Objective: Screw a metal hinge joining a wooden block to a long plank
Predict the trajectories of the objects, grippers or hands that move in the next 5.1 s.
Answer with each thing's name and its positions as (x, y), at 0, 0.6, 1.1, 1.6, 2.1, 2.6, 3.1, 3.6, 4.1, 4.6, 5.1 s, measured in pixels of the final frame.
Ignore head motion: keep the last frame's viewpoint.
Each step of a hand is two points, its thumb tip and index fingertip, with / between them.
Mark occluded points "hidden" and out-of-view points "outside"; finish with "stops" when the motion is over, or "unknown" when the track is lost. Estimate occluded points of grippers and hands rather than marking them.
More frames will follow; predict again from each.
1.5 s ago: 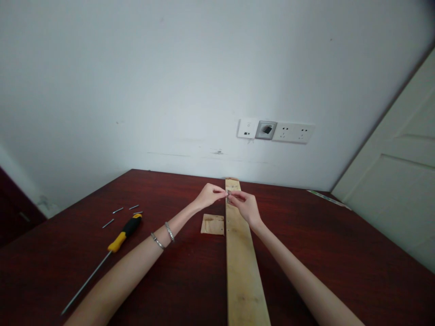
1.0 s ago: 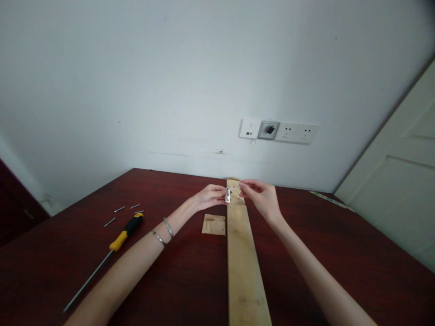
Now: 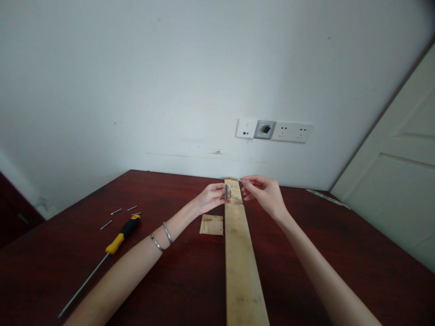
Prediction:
left hand: (228, 191)/(229, 192) (229, 186)/(228, 186) (232, 187)/(230, 188) (229, 190)/(231, 184) (229, 192)/(228, 192) (227, 193)/(227, 195) (225, 193)/(226, 194) (226, 195)/(227, 196) (227, 206)/(231, 187) stops
right hand: (241, 182)/(240, 182) (232, 194)/(229, 193) (232, 192)/(230, 195) (232, 189)/(232, 193) (233, 193)/(232, 197) (231, 197)/(232, 185) (228, 203)/(228, 188) (229, 202)/(227, 189) (229, 204)/(227, 191) stops

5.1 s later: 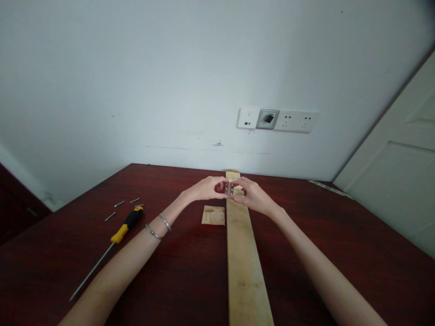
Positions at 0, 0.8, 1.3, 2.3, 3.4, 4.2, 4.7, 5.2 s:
small metal hinge: (229, 189) (226, 212) (226, 216) stops
left hand: (227, 198)/(231, 185) (224, 219)/(225, 210) (224, 224)/(225, 213) (223, 226)/(225, 213) (224, 225)/(225, 213) (224, 227)/(226, 213) stops
right hand: (232, 196)/(228, 186) (229, 220)/(226, 209) (230, 223)/(227, 213) stops

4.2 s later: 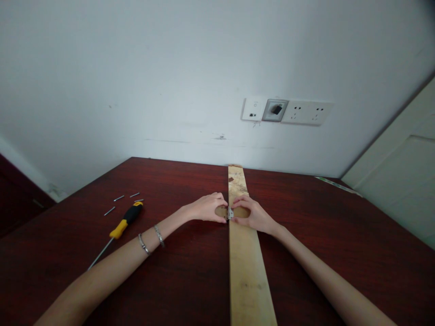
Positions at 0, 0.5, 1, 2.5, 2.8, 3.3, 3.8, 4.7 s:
left hand: (226, 224)/(228, 209) (225, 225)/(228, 209) (225, 226)/(228, 209) (225, 226)/(229, 209) (225, 226)/(229, 209) (226, 224)/(229, 206) (218, 196)/(222, 189) (116, 197)/(112, 196)
right hand: (233, 219)/(231, 210) (233, 219)/(231, 210) (233, 219)/(232, 211) (233, 220)/(231, 209) (234, 220)/(231, 209) (237, 206)/(235, 203) (240, 205)/(237, 202) (243, 205)/(240, 203)

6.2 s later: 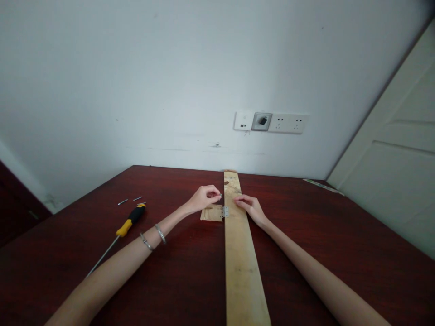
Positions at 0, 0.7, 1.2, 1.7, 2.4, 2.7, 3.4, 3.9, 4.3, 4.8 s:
silver screw: (220, 196) (225, 198) (225, 199) (227, 197) (227, 204) (226, 200) (227, 199) (227, 205) stops
left hand: (221, 197)/(220, 198) (224, 198)/(224, 199) (225, 198)/(224, 200) (225, 196)/(227, 196) (220, 195)/(220, 196) (226, 204)/(226, 203) (228, 203)/(228, 203) (218, 193)/(221, 191) stops
right hand: (237, 202)/(234, 202) (228, 199)/(227, 201) (226, 202)/(225, 202) (228, 203)/(227, 203) (228, 205)/(228, 204) (228, 200)/(228, 200) (229, 198)/(229, 197) (229, 203)/(229, 202) stops

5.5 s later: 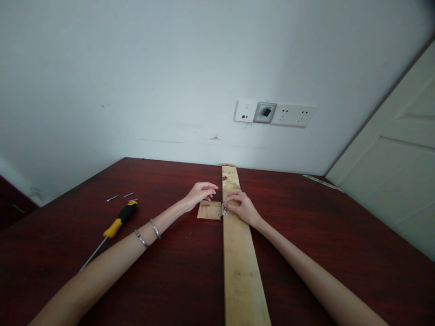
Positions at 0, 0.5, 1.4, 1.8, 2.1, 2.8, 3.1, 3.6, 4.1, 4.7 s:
silver screw: (134, 199) (134, 199) (134, 199) (134, 199) (134, 199) (150, 184) (195, 178) (217, 190) (223, 196) (225, 201)
left hand: (215, 192)/(218, 189) (215, 193)/(218, 190) (206, 177)/(209, 174) (140, 186)/(142, 187) (126, 199)/(129, 200) (144, 186)/(147, 188) (192, 182)/(192, 182) (219, 195)/(216, 194) (223, 199)/(222, 199) (223, 201)/(222, 195)
right hand: (225, 205)/(225, 203) (225, 205)/(225, 204) (234, 203)/(229, 201) (233, 204)/(228, 204) (232, 204)/(228, 205) (232, 201)/(228, 204) (232, 200)/(229, 203) (233, 200)/(229, 200) (227, 196)/(225, 195) (227, 200)/(228, 201)

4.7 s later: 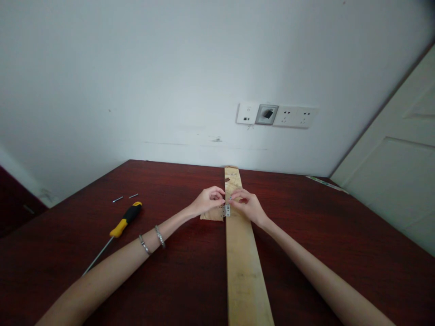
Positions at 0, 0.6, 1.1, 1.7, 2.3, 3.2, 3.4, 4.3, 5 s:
silver screw: (118, 198) (118, 198) (118, 198) (118, 198) (118, 198) (124, 194) (143, 181) (224, 194) (227, 201)
left hand: (226, 202)/(224, 196) (211, 186)/(211, 181) (211, 186)/(210, 181) (209, 176)/(210, 171) (127, 188)/(128, 188) (119, 196)/(118, 197) (139, 185)/(140, 186) (226, 198)/(223, 199) (229, 204)/(228, 201)
right hand: (230, 202)/(230, 202) (228, 213)/(228, 212) (230, 216)/(228, 212) (236, 206)/(232, 208) (235, 208)/(232, 211) (235, 207)/(231, 210) (235, 207)/(231, 209) (235, 202)/(231, 196) (228, 200)/(229, 201)

